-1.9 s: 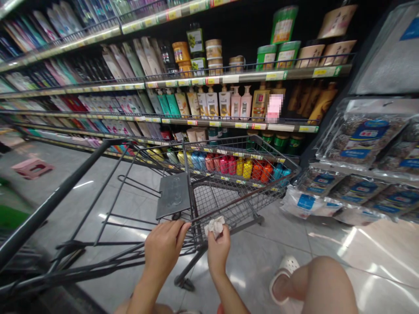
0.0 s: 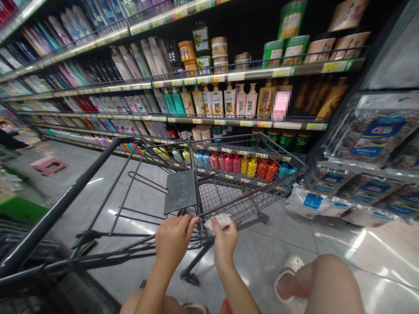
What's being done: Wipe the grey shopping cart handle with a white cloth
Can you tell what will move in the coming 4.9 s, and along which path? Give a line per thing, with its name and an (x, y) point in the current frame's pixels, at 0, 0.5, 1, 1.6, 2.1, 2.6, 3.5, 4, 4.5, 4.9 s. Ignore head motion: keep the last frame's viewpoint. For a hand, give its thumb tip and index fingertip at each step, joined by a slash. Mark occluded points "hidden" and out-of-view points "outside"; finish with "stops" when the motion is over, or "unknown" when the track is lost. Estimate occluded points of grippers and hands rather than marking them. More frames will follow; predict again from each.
crumpled white cloth: (219, 222) (209, 225) (215, 227) (224, 230) (227, 228) (219, 232) (221, 219) (232, 223) (241, 221) (241, 217)
right hand: (215, 217)/(218, 219) (209, 230)/(205, 228) (218, 232)/(212, 227) (223, 234)/(220, 232) (224, 229)/(227, 227) (216, 224)/(220, 227) (215, 221)/(220, 219) (228, 224)/(232, 221) (239, 219)/(242, 219) (241, 216)/(242, 216)

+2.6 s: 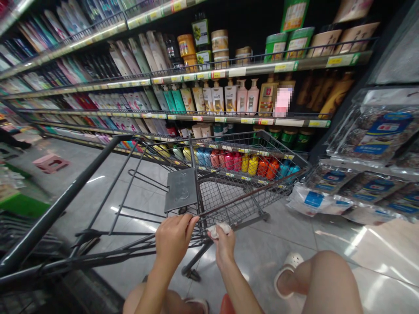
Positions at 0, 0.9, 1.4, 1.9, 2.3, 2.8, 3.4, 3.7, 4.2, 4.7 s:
crumpled white cloth: (219, 230) (221, 218) (232, 221) (241, 219) (241, 216) (240, 209) (238, 207) (237, 207) (241, 212) (249, 216)
left hand: (196, 218)/(191, 223) (197, 218)/(191, 223) (196, 219)/(191, 222) (196, 218)/(190, 222) (196, 218)/(190, 221) (196, 218)/(192, 218) (220, 212)/(217, 203) (219, 210)/(218, 204) stops
right hand: (216, 223)/(220, 225) (215, 220)/(220, 218) (228, 223)/(232, 220) (239, 217)/(243, 217) (241, 215)/(242, 215) (238, 209)/(242, 208) (235, 209)/(239, 206) (236, 210)/(234, 206) (243, 216)/(241, 212) (248, 217)/(250, 216)

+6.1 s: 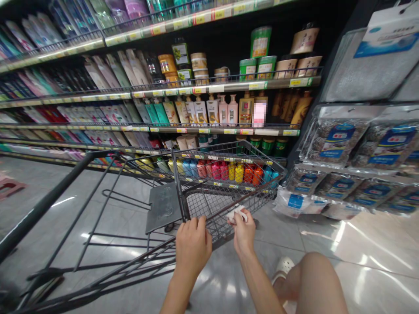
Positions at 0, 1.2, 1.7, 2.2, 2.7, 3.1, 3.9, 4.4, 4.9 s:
crumpled white cloth: (236, 214) (243, 220) (246, 221) (246, 218) (247, 213) (244, 212) (246, 209) (244, 216) (246, 218)
left hand: (203, 228)/(205, 219) (203, 227)/(204, 220) (203, 225)/(204, 222) (208, 222)/(204, 221) (205, 223)/(202, 220) (200, 228)/(199, 225) (229, 213)/(231, 206) stops
right hand: (235, 212)/(239, 210) (241, 223)/(241, 221) (242, 221)/(245, 222) (244, 217)/(246, 219) (246, 210)/(247, 214) (243, 209)/(243, 211) (244, 213)/(243, 205) (243, 219)/(240, 216) (244, 223)/(242, 221)

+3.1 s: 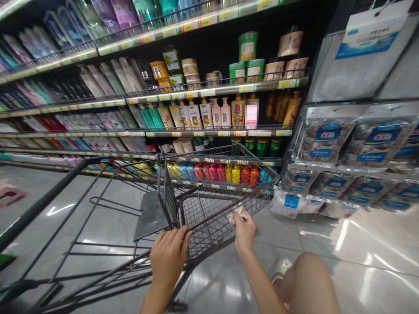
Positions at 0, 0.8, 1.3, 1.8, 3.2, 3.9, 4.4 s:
crumpled white cloth: (236, 215) (236, 212) (236, 219) (238, 221) (249, 226) (250, 219) (247, 215)
left hand: (189, 233)/(188, 230) (219, 217)/(221, 210) (219, 218)/(221, 211) (219, 218)/(221, 211) (219, 222)/(221, 216) stops
right hand: (235, 212)/(235, 214) (234, 217)/(233, 208) (235, 223)/(232, 219) (237, 226)/(235, 224) (246, 224)/(247, 225) (247, 217)/(248, 218) (246, 212)/(249, 209)

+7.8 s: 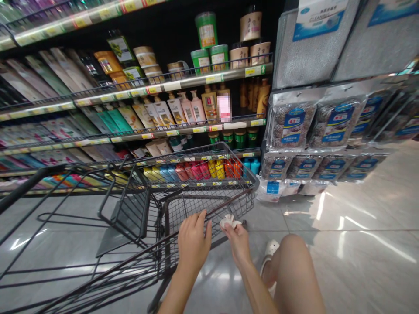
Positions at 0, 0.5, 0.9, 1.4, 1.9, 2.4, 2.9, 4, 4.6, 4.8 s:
crumpled white cloth: (229, 222) (223, 220) (223, 223) (224, 219) (234, 225) (237, 228) (238, 227) (231, 220) (237, 215) (238, 215)
right hand: (226, 223)/(226, 220) (219, 218)/(222, 216) (221, 220)/(224, 216) (227, 227)/(222, 218) (236, 227)/(235, 221) (236, 225)/(239, 227) (233, 226)/(236, 226) (229, 220)/(233, 219) (235, 219)/(236, 210) (236, 219)/(237, 214)

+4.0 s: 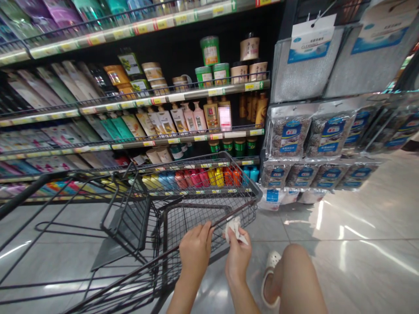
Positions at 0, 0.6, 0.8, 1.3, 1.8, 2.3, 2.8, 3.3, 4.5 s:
crumpled white cloth: (234, 229) (239, 224) (241, 224) (243, 233) (241, 233) (243, 231) (243, 231) (243, 222) (243, 229)
left hand: (211, 228)/(210, 224) (212, 229)/(211, 224) (212, 229)/(210, 224) (216, 229)/(214, 222) (220, 223)/(214, 221) (220, 223)/(214, 224) (218, 227)/(212, 230) (216, 230)/(211, 232) (215, 233)/(208, 234)
right hand: (232, 229)/(236, 228) (238, 228)/(239, 219) (239, 228)/(240, 223) (242, 235)/(244, 233) (240, 232)/(243, 232) (240, 227)/(242, 228) (240, 226)/(244, 226) (241, 228)/(248, 215) (245, 236)/(243, 225)

